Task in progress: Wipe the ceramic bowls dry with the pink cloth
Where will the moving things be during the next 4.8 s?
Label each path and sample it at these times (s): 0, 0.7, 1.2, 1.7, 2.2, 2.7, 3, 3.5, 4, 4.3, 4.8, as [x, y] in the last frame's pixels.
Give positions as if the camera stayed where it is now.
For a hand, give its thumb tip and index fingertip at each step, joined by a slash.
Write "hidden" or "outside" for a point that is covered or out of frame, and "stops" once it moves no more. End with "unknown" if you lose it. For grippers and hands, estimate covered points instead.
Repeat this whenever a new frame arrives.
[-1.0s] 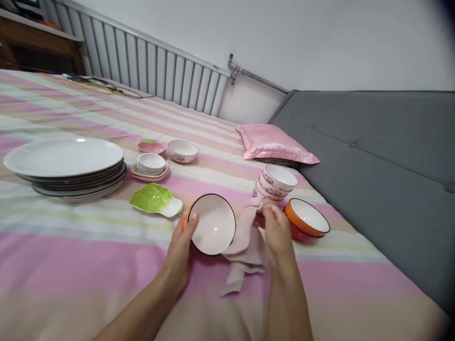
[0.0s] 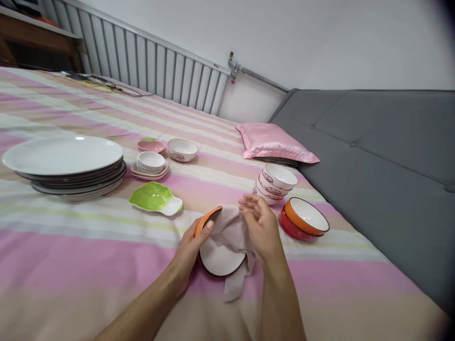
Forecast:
pink cloth: [235, 237] [234, 239] [231, 240] [228, 240] [234, 246] [236, 247] [231, 235] [222, 237] [233, 241] [235, 249] [227, 236]
left hand: [212, 221]/[217, 210] [220, 225]/[219, 215] [232, 242]/[222, 220] [234, 249]/[225, 222] [235, 255]/[227, 218] [236, 256]/[227, 217] [233, 249]/[217, 206] [229, 247]/[215, 208] [219, 245]/[219, 210] [210, 248]/[217, 207] [226, 246]/[221, 214]
right hand: [244, 206]/[243, 198] [235, 205]/[231, 203] [246, 204]/[230, 197] [227, 226]/[209, 220] [234, 223]/[219, 217] [240, 230]/[224, 226] [239, 222]/[221, 207] [229, 224]/[207, 213] [237, 225]/[220, 209] [237, 230]/[221, 212] [240, 225]/[219, 209]

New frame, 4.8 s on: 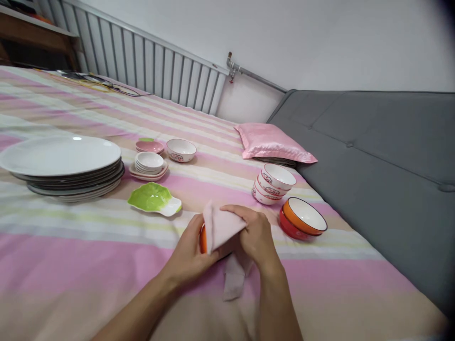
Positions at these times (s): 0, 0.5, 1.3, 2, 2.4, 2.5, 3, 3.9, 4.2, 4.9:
orange bowl with white interior: [215, 240] [222, 256] [212, 245] [219, 240] [220, 239] [220, 239] [220, 236] [217, 240] [217, 239] [213, 245]
pink cloth: [227, 237] [224, 238] [222, 241] [236, 251] [235, 254] [236, 254] [238, 254] [236, 253] [237, 254] [226, 241]
left hand: [225, 247]/[220, 214] [225, 250]/[226, 221] [225, 253]/[212, 207] [224, 254]/[212, 207] [216, 254]/[211, 207] [216, 253]/[210, 208] [224, 249]/[210, 207] [217, 247]/[208, 206] [214, 247]/[208, 206] [225, 251]/[212, 207]
right hand: [239, 225]/[219, 210] [247, 232]/[224, 211] [235, 236]/[207, 220] [238, 233]/[218, 215] [244, 233]/[222, 211] [242, 233]/[222, 212] [239, 231]/[223, 211] [235, 233]/[218, 213] [238, 231]/[219, 215] [233, 225]/[212, 218]

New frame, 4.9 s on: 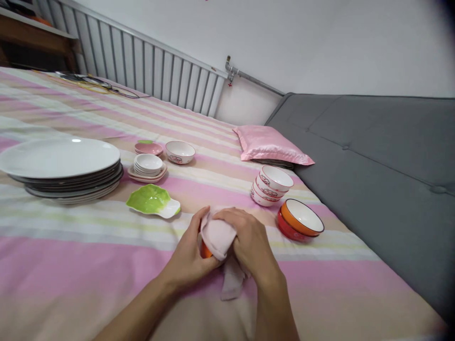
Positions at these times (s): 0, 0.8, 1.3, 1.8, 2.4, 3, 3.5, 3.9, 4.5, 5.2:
orange bowl with white interior: [212, 246] [217, 240] [217, 239] [213, 245] [217, 242] [214, 256] [214, 243] [213, 241] [209, 231] [201, 221]
pink cloth: [224, 242] [235, 255] [234, 244] [225, 242] [235, 255] [218, 241] [232, 251] [232, 251] [241, 244] [239, 258]
left hand: [223, 252]/[211, 209] [211, 249]/[208, 209] [223, 251]/[211, 208] [217, 248]/[208, 209] [212, 248]/[207, 209] [222, 245]/[218, 216] [210, 244]/[208, 209] [211, 237]/[202, 211] [194, 214]/[196, 214] [181, 212]/[188, 212]
right hand: [231, 227]/[211, 220] [239, 233]/[222, 222] [240, 229]/[222, 215] [229, 228]/[212, 220] [232, 229]/[221, 226] [221, 227]/[202, 221] [233, 229]/[217, 221] [233, 232]/[224, 231] [254, 211]/[256, 205] [225, 209]/[216, 213]

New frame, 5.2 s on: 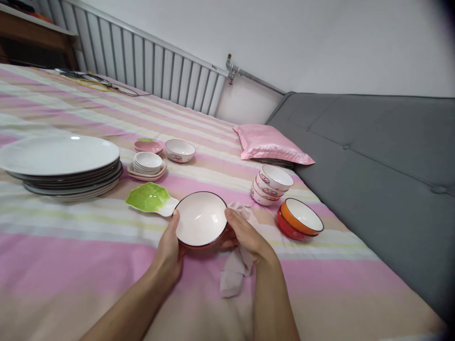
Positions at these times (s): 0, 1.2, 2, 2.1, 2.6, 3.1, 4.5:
orange bowl with white interior: [200, 220] [221, 208] [216, 208] [215, 207] [212, 205] [212, 204] [295, 186]
left hand: [180, 211]/[187, 210] [207, 218]/[210, 210] [207, 219]/[208, 211] [206, 218]/[206, 212] [204, 218]/[202, 211] [207, 220]/[200, 207] [221, 230]/[211, 213]
right hand: [224, 208]/[215, 212] [238, 202]/[228, 207] [233, 206]/[226, 204] [232, 206]/[225, 204] [231, 210]/[225, 225] [222, 214]/[219, 238] [285, 206]/[277, 209]

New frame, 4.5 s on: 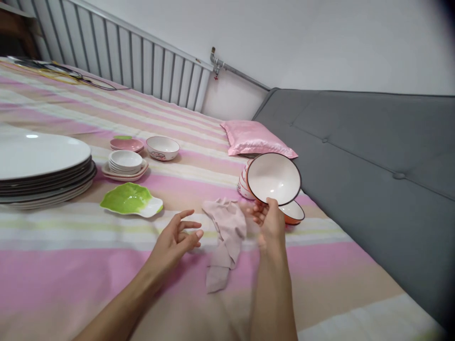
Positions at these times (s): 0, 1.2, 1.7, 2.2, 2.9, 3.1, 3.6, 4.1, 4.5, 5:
orange bowl with white interior: [274, 180] hidden [291, 202] stops
white bowl with red pattern: [163, 148] [163, 148] [163, 148] [163, 148] [163, 148] [163, 148] [163, 148] [163, 148] [164, 147] [193, 158]
left hand: [202, 228]/[194, 212] [206, 231]/[200, 218] [206, 230]/[199, 218] [205, 231]/[199, 219] [205, 230]/[200, 219] [204, 230]/[199, 220] [200, 225]/[195, 213] [176, 167]/[175, 154] [171, 161]/[168, 158] [189, 161]/[188, 161]

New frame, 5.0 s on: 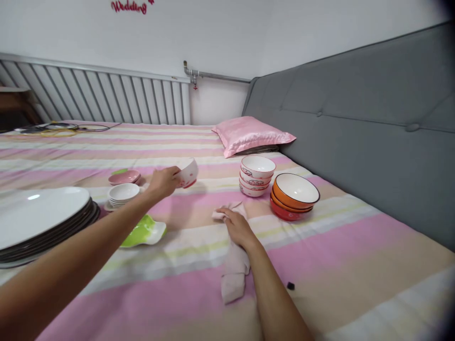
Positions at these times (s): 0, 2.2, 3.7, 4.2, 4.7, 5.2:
pink cloth: [235, 249] [219, 245] [212, 254] [214, 253] [214, 258] [213, 262]
white bowl with red pattern: [185, 174] [178, 237] stops
left hand: [180, 178]/[180, 179] [167, 222]/[173, 229] [167, 221]/[173, 228] stops
right hand: [225, 218]/[216, 210] [242, 213]/[241, 199] [235, 213]/[234, 201] [240, 210]/[238, 204] [224, 218]/[230, 224] [215, 227]/[222, 229]

